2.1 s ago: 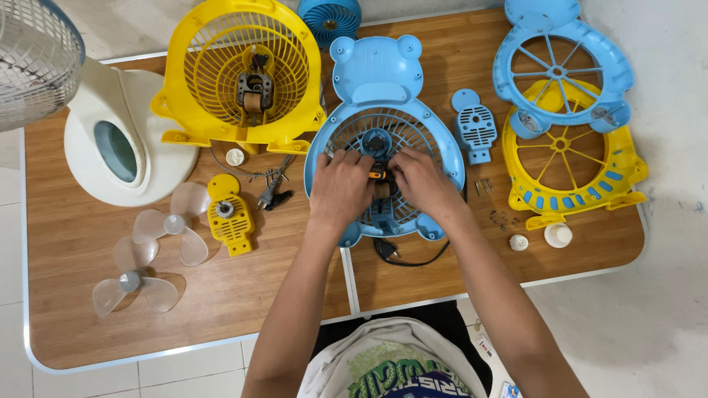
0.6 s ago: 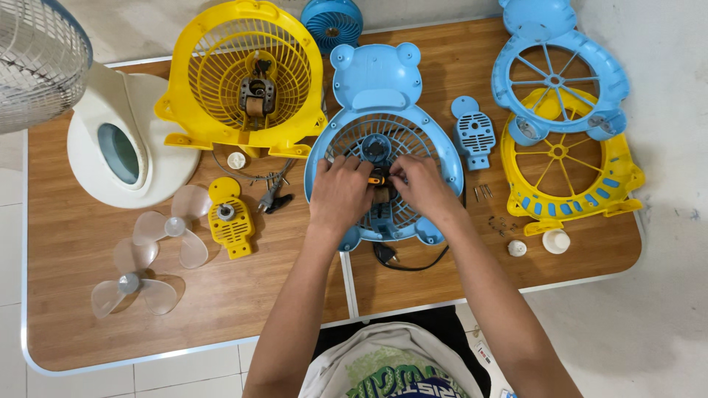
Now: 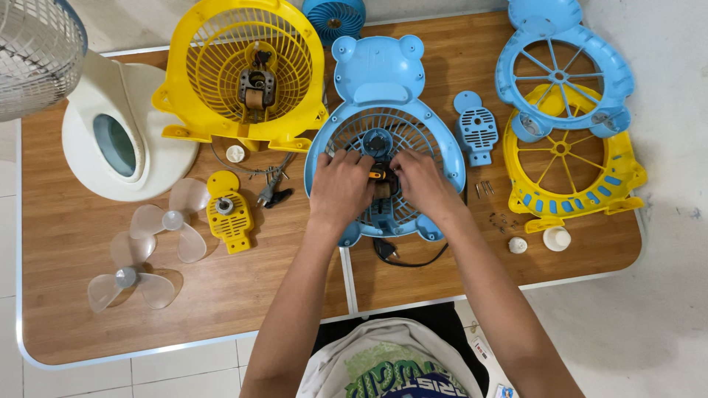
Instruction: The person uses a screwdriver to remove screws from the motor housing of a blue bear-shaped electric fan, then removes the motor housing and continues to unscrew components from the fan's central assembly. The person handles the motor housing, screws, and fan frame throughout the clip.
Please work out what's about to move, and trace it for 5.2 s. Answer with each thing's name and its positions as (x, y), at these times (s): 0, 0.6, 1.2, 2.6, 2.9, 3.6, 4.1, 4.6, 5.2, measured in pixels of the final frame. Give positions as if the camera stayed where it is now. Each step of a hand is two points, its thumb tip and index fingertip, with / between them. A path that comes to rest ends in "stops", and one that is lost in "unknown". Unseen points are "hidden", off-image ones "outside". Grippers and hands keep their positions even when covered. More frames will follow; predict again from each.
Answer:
orange and black screwdriver: (374, 175) (375, 174) (375, 175) (447, 190) (446, 193) (442, 191) (428, 177) (357, 170) (333, 163)
left hand: (367, 185)/(367, 169) (367, 184)/(366, 171) (366, 183)/(366, 170) (440, 199)/(449, 182) (439, 198)/(447, 182) (436, 195)/(443, 182) (425, 183)/(432, 171) (371, 167)/(353, 164) (357, 172)/(360, 173)
right hand: (399, 172)/(395, 167) (397, 172)/(392, 166) (398, 168)/(395, 164) (482, 186)/(483, 174) (480, 189)/(478, 178) (471, 191)/(473, 177) (476, 167)/(480, 160) (414, 175)/(413, 167) (396, 179)/(391, 166)

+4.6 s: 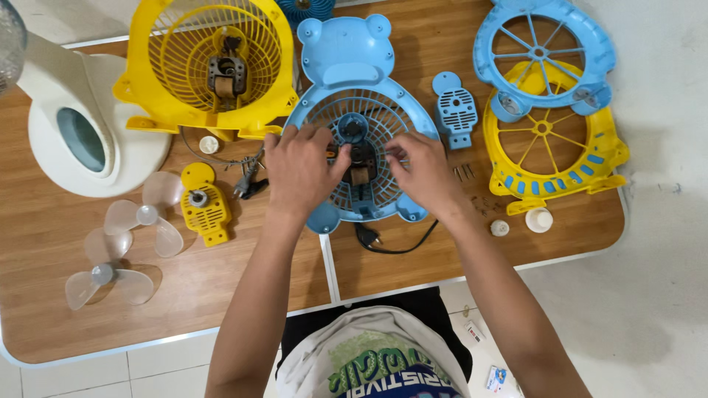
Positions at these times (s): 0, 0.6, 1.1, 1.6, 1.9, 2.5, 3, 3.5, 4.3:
orange and black screwdriver: (330, 153) (306, 147) (289, 143) stops
left hand: (344, 149)/(326, 147) (333, 156)/(337, 157) stops
right hand: (390, 157)/(388, 149) (374, 162)/(368, 149) (377, 161)/(371, 149) (374, 161)/(374, 148) (369, 163)/(365, 144) stops

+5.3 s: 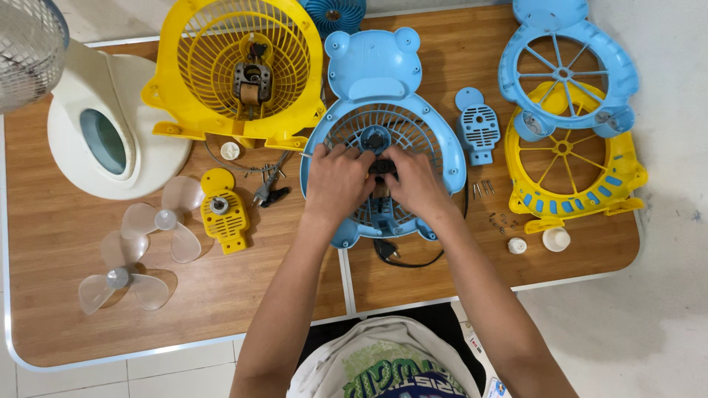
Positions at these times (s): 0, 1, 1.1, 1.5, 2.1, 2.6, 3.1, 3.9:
orange and black screwdriver: (306, 156) (359, 183) (358, 185) (351, 200) (363, 215) (419, 210) (475, 215) (487, 215)
black motor housing bracket: (382, 167) (383, 167) (383, 170) (377, 186) (390, 201) (444, 200) (502, 209) (515, 212)
left hand: (370, 178)/(365, 167) (377, 177)/(372, 168) (377, 179)/(371, 168) (372, 194)/(366, 185) (386, 208)/(381, 197) (441, 208)/(432, 198) (492, 216)/(487, 208) (496, 216)/(494, 208)
right hand: (387, 176)/(384, 157) (387, 172)/(390, 162) (385, 175)/(388, 167) (381, 191)/(381, 181) (405, 203)/(403, 195) (461, 198)/(455, 202) (520, 214)/(511, 203) (508, 220)/(517, 201)

